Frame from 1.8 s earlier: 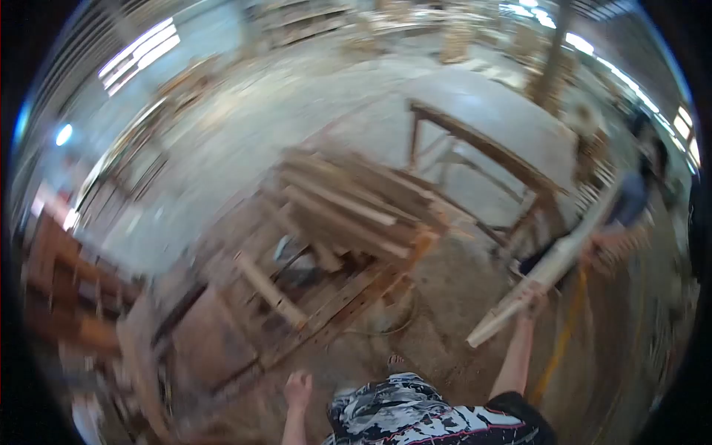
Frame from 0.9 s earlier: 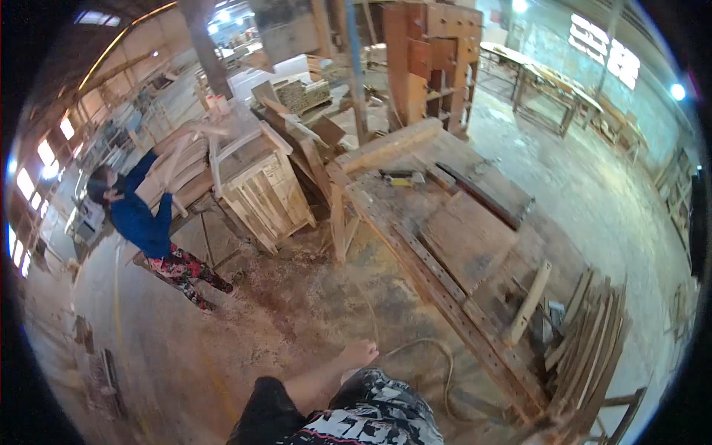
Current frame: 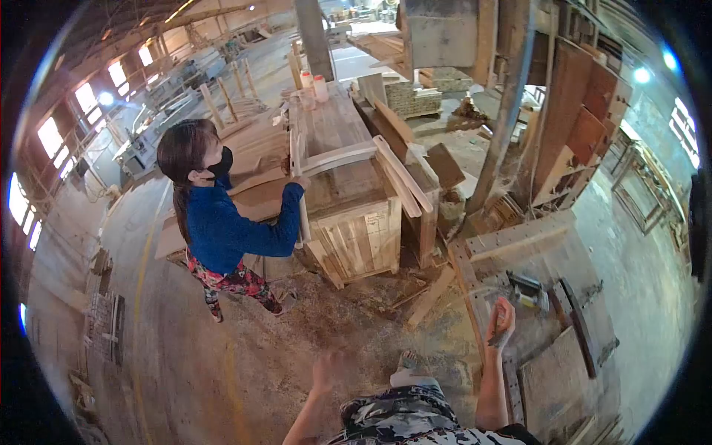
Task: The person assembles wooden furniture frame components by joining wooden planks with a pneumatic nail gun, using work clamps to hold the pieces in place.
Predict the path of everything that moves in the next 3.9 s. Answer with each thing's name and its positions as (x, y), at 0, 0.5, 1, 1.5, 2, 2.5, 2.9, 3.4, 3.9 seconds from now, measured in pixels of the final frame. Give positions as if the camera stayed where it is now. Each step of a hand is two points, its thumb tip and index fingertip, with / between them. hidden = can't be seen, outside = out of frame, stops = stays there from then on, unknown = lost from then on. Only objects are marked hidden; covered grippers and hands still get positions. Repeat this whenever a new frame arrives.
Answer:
long tapered wooden leg with mortise: (297, 169) (297, 169) (297, 169) (297, 169) (296, 173) (285, 168) (224, 187) (206, 232) (199, 244)
curved wooden rail with tenons: (338, 156) (338, 156) (338, 156) (338, 156) (338, 158) (330, 151) (265, 158) (231, 197) (223, 211)
short wooden leg with mortise: (403, 172) (403, 172) (403, 172) (403, 172) (400, 172) (389, 158) (315, 155) (267, 176) (260, 193)
left hand: (341, 356)/(339, 354) (319, 200)/(316, 201) (349, 158)/(346, 149) (355, 157)/(352, 151) (308, 209)/(295, 205) (292, 214)/(282, 212) (233, 223)/(230, 226) (221, 260)/(219, 263) (214, 269)/(211, 273)
right hand: (496, 308)/(500, 299) (449, 197)/(449, 193) (423, 167)/(425, 166) (436, 179)/(439, 178) (414, 188)/(419, 187) (394, 181)/(402, 179) (316, 189)/(326, 179) (274, 194)/(280, 185) (269, 208)/(275, 202)

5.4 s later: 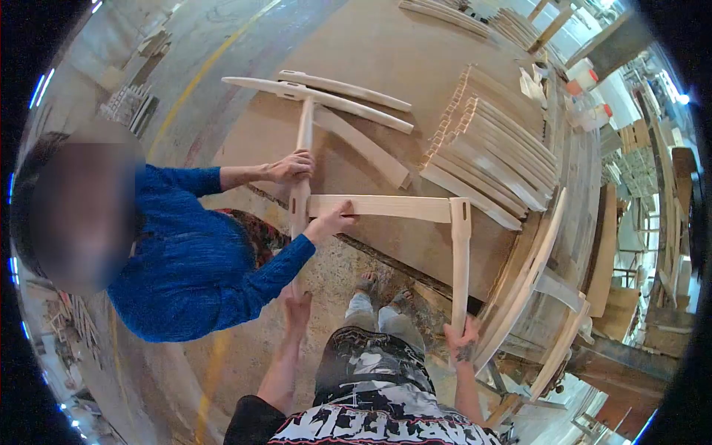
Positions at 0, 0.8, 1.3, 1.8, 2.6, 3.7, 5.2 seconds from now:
long tapered wooden leg with mortise: (299, 205) (286, 168) (289, 159) stops
curved wooden rail with tenons: (380, 207) (396, 191) (391, 205) (444, 204) (478, 198) (469, 198) (472, 10)
short wooden leg with mortise: (461, 269) (477, 271) (486, 287) (571, 341) (565, 349) (562, 318) (584, 265)
left hand: (308, 291)/(294, 280) (327, 253)/(315, 243) (380, 214)/(401, 194) (450, 216)/(459, 196) (477, 211)/(495, 201) (482, 211)/(493, 197) (476, 20)/(463, 3)
right hand: (446, 326)/(456, 316) (450, 330)/(461, 320) (471, 348)/(482, 329) (520, 396)/(538, 388) (495, 409)/(515, 405) (510, 388)/(531, 379) (525, 327)/(534, 321)

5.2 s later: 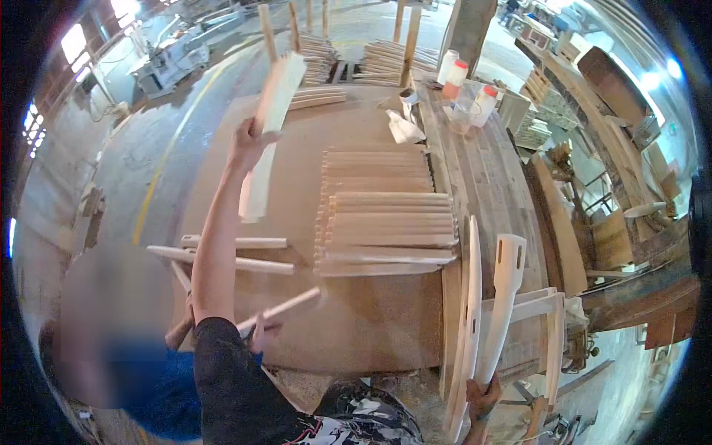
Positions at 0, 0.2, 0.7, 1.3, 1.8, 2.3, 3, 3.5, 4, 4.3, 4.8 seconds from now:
curved wooden rail with tenons: (269, 128) (285, 135) (335, 135) stops
short wooden leg with mortise: (501, 311) (519, 312) (550, 318) (530, 293) (494, 305) (549, 355) (555, 322) (544, 315) (460, 308) (356, 341) (261, 376)
curved wooden rail with tenons: (278, 310) (278, 310) (278, 310) (278, 310) (337, 299) (350, 306) (363, 293) (369, 277) (374, 279) stops
left hand: (276, 136)/(262, 121) (291, 142)/(282, 120) (335, 135)/(340, 120) (274, 155)/(266, 144) (336, 317)/(330, 300) (374, 305)/(372, 297) (346, 290)/(351, 291) (359, 275)/(366, 282) (330, 298)/(337, 308) (332, 347)/(340, 352) (295, 392)/(305, 388)
right hand: (472, 383)/(485, 368) (475, 377)/(494, 365) (492, 377)/(510, 373) (480, 361)/(495, 353) (465, 375)/(479, 360) (498, 412)/(516, 399) (499, 389)/(521, 375) (484, 390)/(511, 375) (437, 383)/(455, 369) (386, 394)/(395, 371) (312, 408)/(302, 387)

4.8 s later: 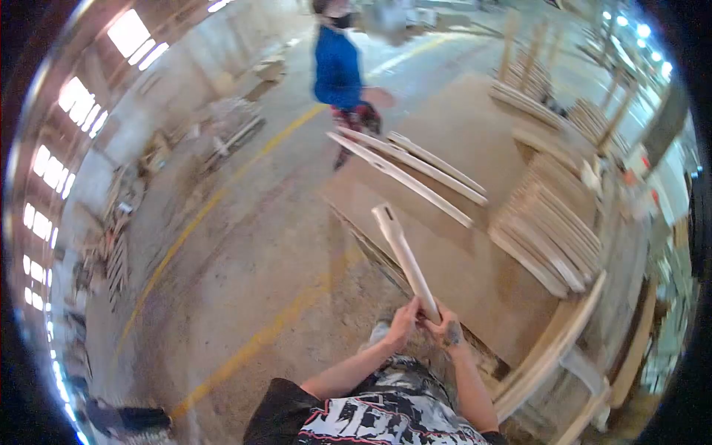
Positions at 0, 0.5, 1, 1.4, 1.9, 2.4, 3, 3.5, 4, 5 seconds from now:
short wooden leg with mortise: (407, 264) (403, 229) (410, 230) stops
left hand: (416, 300)/(422, 304) (232, 165)/(223, 152) (203, 172)/(197, 161) (196, 176)/(190, 166) (198, 175)/(192, 165) (205, 174)/(201, 167) (206, 190)/(202, 176) (200, 190)/(197, 178) (200, 185)/(197, 172) (212, 175)/(208, 168)
right hand: (424, 320)/(429, 298) (413, 273)/(426, 257) (419, 270)/(431, 255) (419, 269)/(432, 256) (422, 271)/(433, 258) (422, 269)/(433, 258) (422, 268)/(431, 257) (426, 273)/(435, 261) (427, 273)/(436, 261) (423, 269)/(433, 255)

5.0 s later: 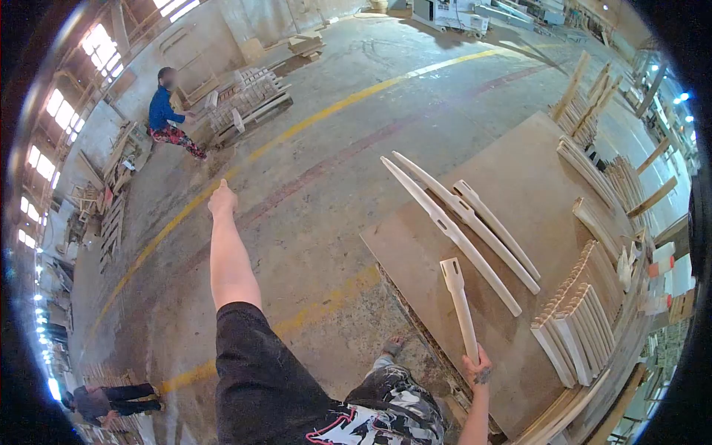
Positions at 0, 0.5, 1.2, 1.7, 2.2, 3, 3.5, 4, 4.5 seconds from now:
wide pale wooden rail with tenons: hidden hidden hidden hidden hidden hidden (229, 140) (229, 140) (350, 193)
left hand: (226, 193)/(222, 180) (222, 183)/(218, 175) (201, 185)/(196, 174) (208, 187)/(206, 180) (333, 309)/(331, 305) (354, 313)/(349, 313) (368, 344)/(364, 339) (323, 268)/(322, 272) (324, 206)/(332, 178)
right hand: (465, 358)/(477, 342) (465, 357)/(474, 343) (465, 357)/(476, 342) (464, 357)/(473, 344) (466, 355)/(478, 342) (468, 356)/(476, 352) stops

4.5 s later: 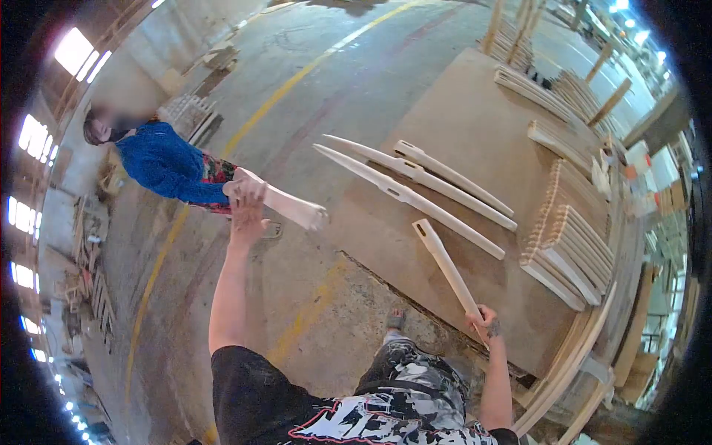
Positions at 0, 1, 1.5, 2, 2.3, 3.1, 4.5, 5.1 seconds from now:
short wooden leg with mortise: (449, 270) (482, 289) (482, 287) (488, 297) stops
wide pale wooden rail with tenons: (278, 200) (399, 121) (433, 143) (468, 223) (458, 186) (489, 132) (432, 59) (438, 67)
left hand: (268, 216)/(265, 186) (370, 106)/(362, 104) (396, 119)/(417, 136) (443, 237)/(432, 233) (383, 213)/(395, 219) (409, 147)/(419, 156) (420, 96)/(419, 98) (425, 99)/(423, 107)
right hand: (468, 314)/(470, 312) (507, 322)/(511, 318) (508, 312)/(518, 302) (468, 249)/(465, 241) (452, 221)/(437, 218) (451, 220)/(448, 211) (451, 174)/(461, 163) (453, 203)/(461, 190)

